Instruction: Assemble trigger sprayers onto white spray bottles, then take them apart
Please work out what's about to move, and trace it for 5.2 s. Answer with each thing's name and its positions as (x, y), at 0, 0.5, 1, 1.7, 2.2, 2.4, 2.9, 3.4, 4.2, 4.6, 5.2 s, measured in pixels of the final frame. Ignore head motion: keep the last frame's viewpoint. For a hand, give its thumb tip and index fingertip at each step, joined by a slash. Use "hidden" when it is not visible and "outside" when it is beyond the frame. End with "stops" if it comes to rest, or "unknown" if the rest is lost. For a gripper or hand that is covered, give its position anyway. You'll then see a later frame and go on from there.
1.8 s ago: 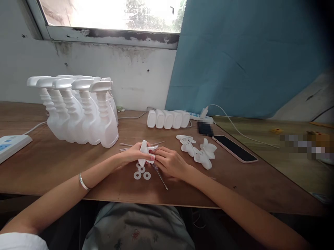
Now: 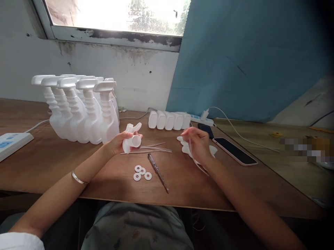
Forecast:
white trigger sprayer head: (131, 138) (133, 129) (140, 133) (141, 143) (143, 145) (144, 146) (144, 147) (144, 149) (143, 149) (143, 149) (145, 142)
thin translucent dip tube: (194, 157) (156, 136) (151, 145) hidden hidden hidden hidden hidden hidden hidden hidden
slim clear-handled screwdriver: (158, 172) (158, 172) (158, 172) (161, 165) (155, 161) (158, 160) (163, 155) (168, 145) (163, 149) (162, 148) (162, 166)
left hand: (133, 136)/(134, 136) (132, 123)/(138, 123) (139, 128)/(143, 128) (145, 135)/(147, 144) (147, 138)/(148, 146) (148, 140)/(146, 148) (148, 141)/(145, 149) (149, 143)/(147, 151) (149, 147)/(146, 151) (149, 148)/(145, 150) (150, 141)/(145, 138)
right hand: (190, 129)/(183, 136) (173, 133)/(173, 135) (162, 148)/(161, 145) (162, 169)/(160, 168) (158, 165)/(157, 168) (157, 165)/(156, 166) (159, 156)/(166, 153) (165, 146)/(171, 143) (160, 151)/(166, 149) (161, 146)/(166, 144) (157, 150)/(161, 141)

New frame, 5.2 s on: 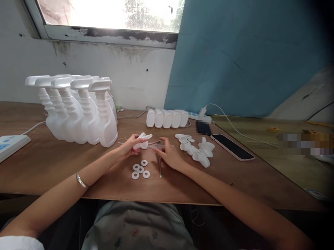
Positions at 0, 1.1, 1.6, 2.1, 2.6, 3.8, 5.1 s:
white trigger sprayer head: (142, 141) (183, 141) hidden hidden hidden hidden hidden
slim clear-handled screwdriver: (160, 164) (151, 163) stops
white plastic spray bottle: (108, 125) (108, 125) (109, 121) (145, 139) (155, 132) (147, 136) (119, 105)
white trigger sprayer head: (100, 87) (100, 87) (104, 87) (184, 136) (202, 127) (193, 129) (216, 136)
left hand: (147, 140)/(142, 137) (144, 142)/(144, 140) (117, 120)/(101, 106) (146, 143)/(159, 142) (144, 143)/(134, 119) (132, 129)/(138, 133) (124, 119)/(103, 103)
right hand: (154, 148)/(158, 140) (181, 136)/(185, 134) (163, 141)/(162, 134) (172, 143)/(164, 128) (195, 121)/(187, 123) (187, 124)/(176, 124) (198, 127)/(197, 124)

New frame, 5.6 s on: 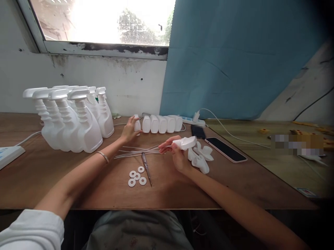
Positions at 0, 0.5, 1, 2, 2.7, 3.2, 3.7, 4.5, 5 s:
slim clear-handled screwdriver: (147, 169) (147, 169) (147, 169) (147, 169) (147, 169) (147, 169) (143, 161) (152, 166) (151, 166)
white trigger sprayer head: (185, 143) (186, 141) (147, 152) (135, 163) (116, 143) (122, 145) (129, 145) (132, 157) (132, 156)
thin translucent dip tube: (149, 150) (150, 149) (163, 152) (188, 172) (156, 156) (143, 150) hidden hidden hidden
left hand: (143, 131)/(139, 119) (145, 131)/(142, 115) (137, 130)/(143, 136) (144, 170)/(143, 167) (115, 138)/(122, 141) (124, 141)/(131, 139) (133, 141)/(135, 137) (139, 148)/(142, 152) (139, 146)/(140, 152)
right hand: (173, 143)/(170, 142) (171, 142)/(170, 140) (162, 151)/(156, 150) (148, 170)/(148, 177) unknown

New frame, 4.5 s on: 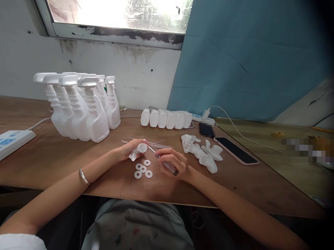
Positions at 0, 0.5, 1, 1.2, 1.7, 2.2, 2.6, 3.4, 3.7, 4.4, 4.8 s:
slim clear-handled screwdriver: (163, 161) (161, 160) (162, 155) (166, 149) (167, 149) (166, 150) (166, 144) (151, 164) stops
white trigger sprayer head: (139, 150) (139, 148) (139, 148) (138, 149) (136, 149) (138, 155) (136, 142) (152, 147) (167, 139) (179, 139) hidden
white plastic spray bottle: (98, 122) (98, 122) (98, 122) (98, 122) (98, 122) (98, 122) (98, 122) (98, 122) (98, 122) (97, 114) (99, 117)
white trigger sprayer head: (88, 83) (88, 83) (88, 83) (88, 83) (88, 83) (88, 83) (88, 83) (88, 83) (88, 83) (88, 82) (97, 81)
left hand: (146, 141)/(149, 145) (146, 140)/(147, 146) (145, 139)/(144, 146) (145, 141)/(143, 148) (145, 143)/(141, 150) (147, 152)/(146, 155) (142, 135)/(140, 138) (152, 148)/(150, 143) (151, 145)/(151, 143) (108, 116)/(90, 104) (106, 114)/(93, 107)
right hand: (162, 162)/(162, 162) (160, 163)/(157, 166) (160, 155)/(161, 157) (161, 151)/(163, 152) (162, 149)/(164, 150) (159, 151)/(162, 152) (164, 141)/(165, 143) (156, 151)/(157, 140) (170, 137)/(172, 132) (176, 138)/(181, 131) (168, 141)/(169, 133)

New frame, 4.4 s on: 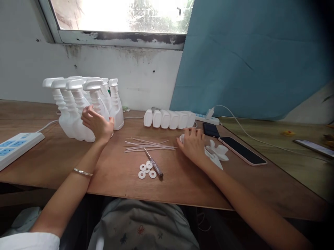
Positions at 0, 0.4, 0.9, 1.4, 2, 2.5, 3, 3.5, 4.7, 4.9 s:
white plastic spray bottle: (102, 116) (104, 118) (146, 138) (162, 130) (157, 135) (161, 128) (151, 133) hidden (137, 115) (141, 115)
white trigger sprayer head: (93, 85) (101, 84) (187, 139) (204, 131) (203, 132) (205, 132) (202, 133) (209, 139) (203, 132) (203, 132)
thin translucent dip tube: hidden hidden hidden hidden hidden hidden hidden (184, 133) (166, 150) (167, 150)
left hand: (113, 118)/(95, 107) (111, 116)/(98, 109) (152, 143)/(158, 135) (143, 137)/(139, 121) (136, 124)/(141, 127) (142, 134)/(138, 120) (134, 123)/(139, 127) unknown
right hand: (179, 138)/(185, 131) (171, 141)/(172, 134) (172, 142)/(173, 140) (195, 126)/(198, 135) (193, 127)/(194, 135) (197, 125)/(195, 137) (193, 129)/(187, 133) (190, 136)/(192, 132) (200, 124)/(196, 130) (199, 125)/(195, 131)

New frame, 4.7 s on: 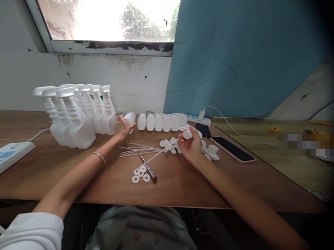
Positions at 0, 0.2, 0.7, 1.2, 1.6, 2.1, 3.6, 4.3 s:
white trigger sprayer head: (190, 133) (190, 133) (188, 134) (181, 137) (161, 144) (163, 149) (168, 139) (134, 134)
thin translucent dip tube: (159, 153) (160, 153) (156, 157) (147, 146) (114, 150) (120, 143) (134, 145) hidden
left hand: (136, 123)/(125, 117) (141, 123)/(130, 116) (143, 123)/(131, 117) (151, 130)/(149, 130) (149, 147)/(149, 148) (153, 153)/(154, 154) (161, 150)/(165, 143) (140, 135)/(137, 133)
right hand: (189, 126)/(186, 132) (188, 127)/(185, 133) (186, 127)/(183, 133) (177, 137)/(170, 139) (160, 152)/(156, 147) (154, 154)/(157, 148) (167, 139)/(170, 136) (151, 170)/(157, 169)

